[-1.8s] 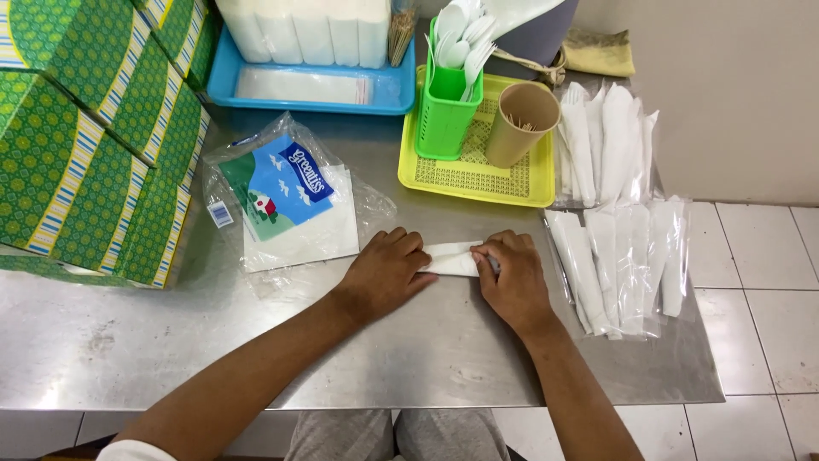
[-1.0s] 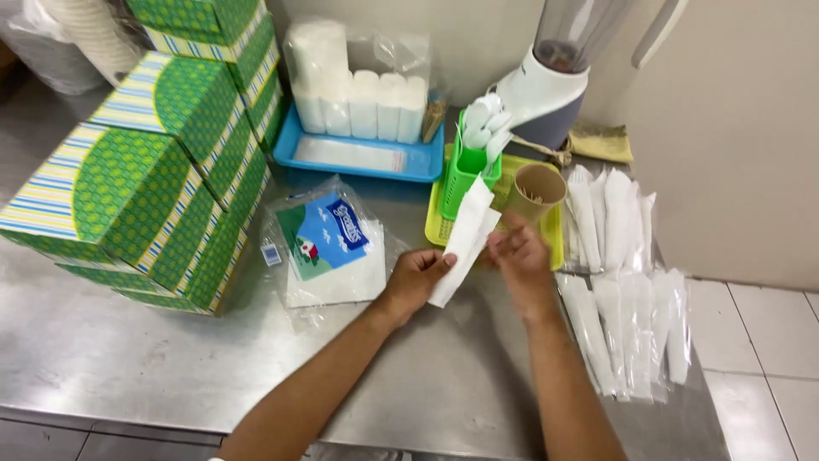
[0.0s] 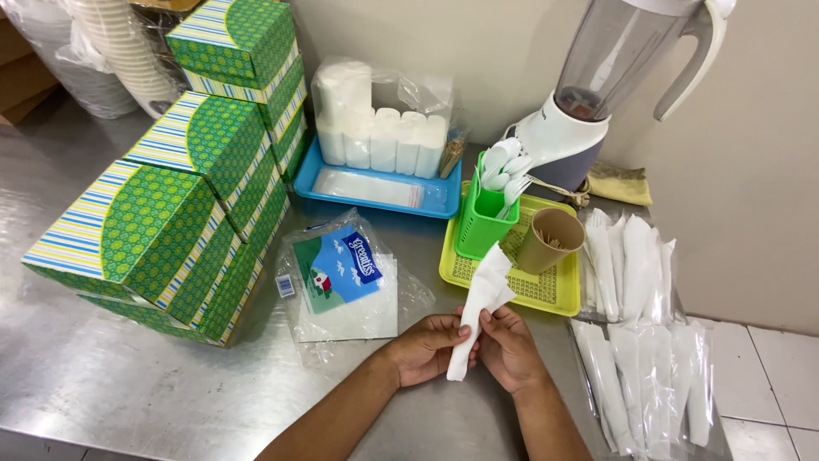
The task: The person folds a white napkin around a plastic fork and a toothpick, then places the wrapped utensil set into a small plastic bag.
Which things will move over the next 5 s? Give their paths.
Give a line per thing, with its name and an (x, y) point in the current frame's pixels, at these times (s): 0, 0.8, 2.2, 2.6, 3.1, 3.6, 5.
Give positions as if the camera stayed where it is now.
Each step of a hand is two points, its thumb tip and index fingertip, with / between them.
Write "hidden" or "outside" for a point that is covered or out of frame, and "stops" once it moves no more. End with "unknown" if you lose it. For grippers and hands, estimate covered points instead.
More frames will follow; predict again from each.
white napkin-wrapped utensil set: (479, 309) (480, 302) (462, 341) (464, 340) (462, 338) (461, 338) (537, 300)
left hand: (470, 331)/(479, 332) (476, 330)/(466, 337) (397, 180)/(395, 183) (397, 194)/(398, 172) (389, 175)/(396, 183) (392, 170)/(397, 173) (469, 340)/(464, 331)
right hand: (480, 314)/(469, 309) (475, 307)/(476, 298) (466, 341)/(457, 338) (469, 346)/(460, 343) (467, 346)/(457, 344) (466, 346)/(460, 345) (541, 299)/(533, 293)

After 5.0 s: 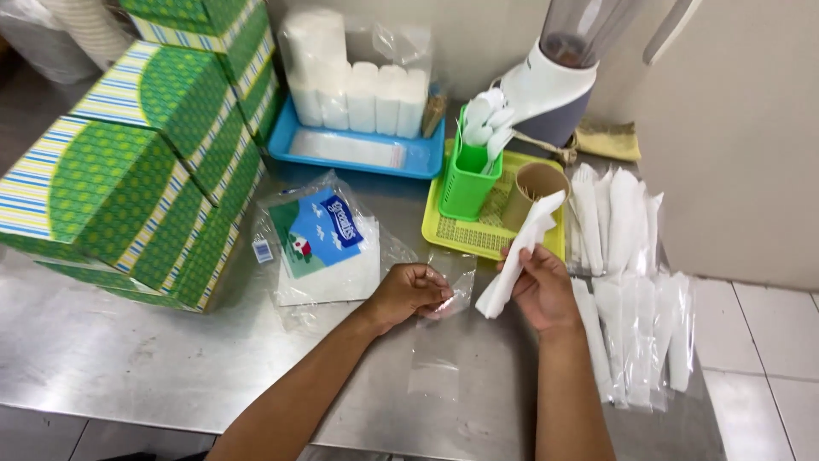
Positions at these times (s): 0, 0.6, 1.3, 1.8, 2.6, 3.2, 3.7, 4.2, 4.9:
white napkin-wrapped utensil set: (520, 254) (537, 247) (528, 248) (523, 246) (484, 255) (470, 263) (455, 250) (448, 245) (473, 248)
small clear plastic bag: (442, 323) (425, 324) (438, 327) (439, 342) (416, 354) (419, 356) (416, 356) stops
left hand: (451, 295)/(447, 288) (440, 291)/(438, 285) (454, 298)/(451, 301) (462, 323)/(457, 313) (465, 297)/(459, 283) (462, 295)/(463, 305) (454, 283)/(454, 291) (452, 276)/(453, 287) (455, 292)/(454, 288)
right hand: (524, 252)/(516, 247) (546, 245)/(534, 234) (534, 244)/(525, 237) (525, 243)/(519, 239) (478, 253)/(479, 252) (464, 262)/(467, 261) (460, 259)/(460, 262) (459, 255)/(454, 257) (453, 271)/(453, 277)

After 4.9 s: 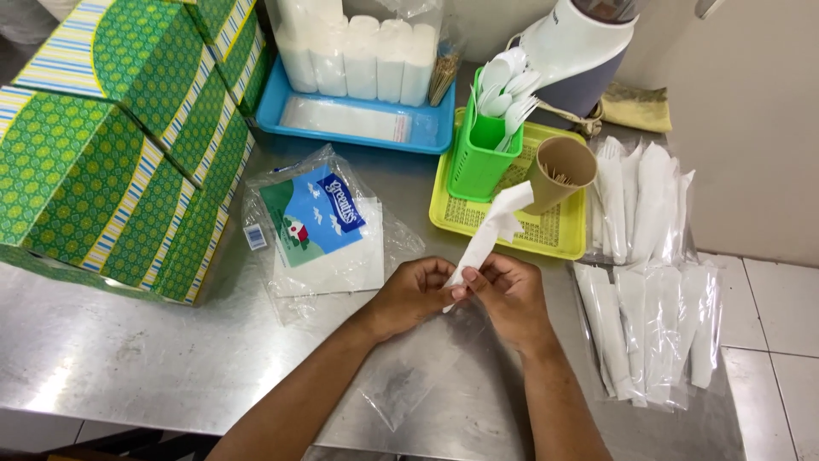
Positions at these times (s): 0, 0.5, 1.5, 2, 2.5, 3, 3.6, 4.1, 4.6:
white napkin-wrapped utensil set: (486, 241) (493, 240) (518, 233) (551, 224) (540, 225) (539, 229) (529, 232) (536, 234) (511, 241)
small clear plastic bag: (417, 359) (413, 357) (417, 354) (433, 330) (432, 341) (439, 338) (436, 339) stops
left hand: (466, 290)/(463, 284) (457, 289)/(457, 291) (456, 285)/(450, 280) (451, 307)/(438, 288) (460, 304)/(459, 295) (471, 319)/(464, 292) (470, 322)/(467, 290) (472, 324)/(468, 288) (471, 312)/(464, 286)
right hand: (464, 267)/(463, 273) (468, 266)/(468, 264) (486, 261)/(493, 256) (516, 251)/(520, 244) (500, 256)/(504, 242) (495, 258)/(499, 245) (491, 269)/(495, 254) (495, 271)/(498, 253) (476, 275)/(478, 261)

